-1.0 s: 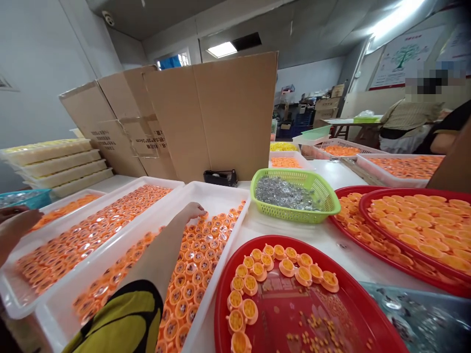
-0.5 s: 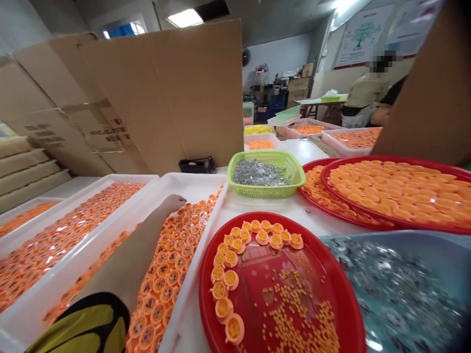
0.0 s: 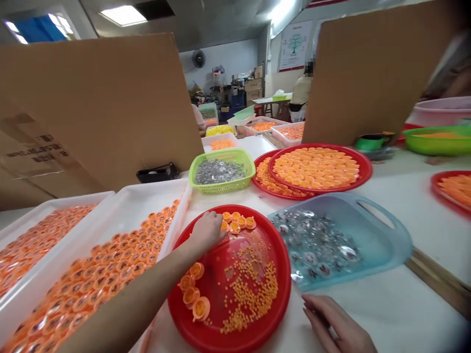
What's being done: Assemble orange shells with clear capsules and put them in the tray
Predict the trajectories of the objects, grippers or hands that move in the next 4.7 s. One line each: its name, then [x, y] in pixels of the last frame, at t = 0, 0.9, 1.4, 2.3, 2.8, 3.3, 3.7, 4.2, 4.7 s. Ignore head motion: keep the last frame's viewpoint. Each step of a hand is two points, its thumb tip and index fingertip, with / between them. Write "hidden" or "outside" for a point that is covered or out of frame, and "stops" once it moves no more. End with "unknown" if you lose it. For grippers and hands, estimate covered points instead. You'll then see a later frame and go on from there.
orange shell with yellow insert: [224, 227] [226, 242] [227, 250] [251, 262] [256, 273] [260, 274] [262, 275] [262, 277] [254, 279]
clear capsule: hidden hidden [325, 251] [251, 261] [256, 273] [261, 275] [263, 275] [264, 279] [259, 278]
left hand: [225, 231]/[221, 224] [230, 246]/[230, 239] [231, 254]/[230, 245] [258, 275]/[264, 255] [253, 268]/[256, 264] [255, 274]/[260, 263] [258, 278]/[257, 267] [264, 281]/[260, 269] [260, 283]/[256, 275]
right hand: [312, 315]/[304, 302] [318, 256]/[315, 261] [322, 251]/[321, 253] [258, 268]/[250, 264] [259, 277]/[249, 268] [265, 281]/[251, 267] [266, 280]/[258, 268] [268, 280]/[259, 275] [258, 298]/[256, 278]

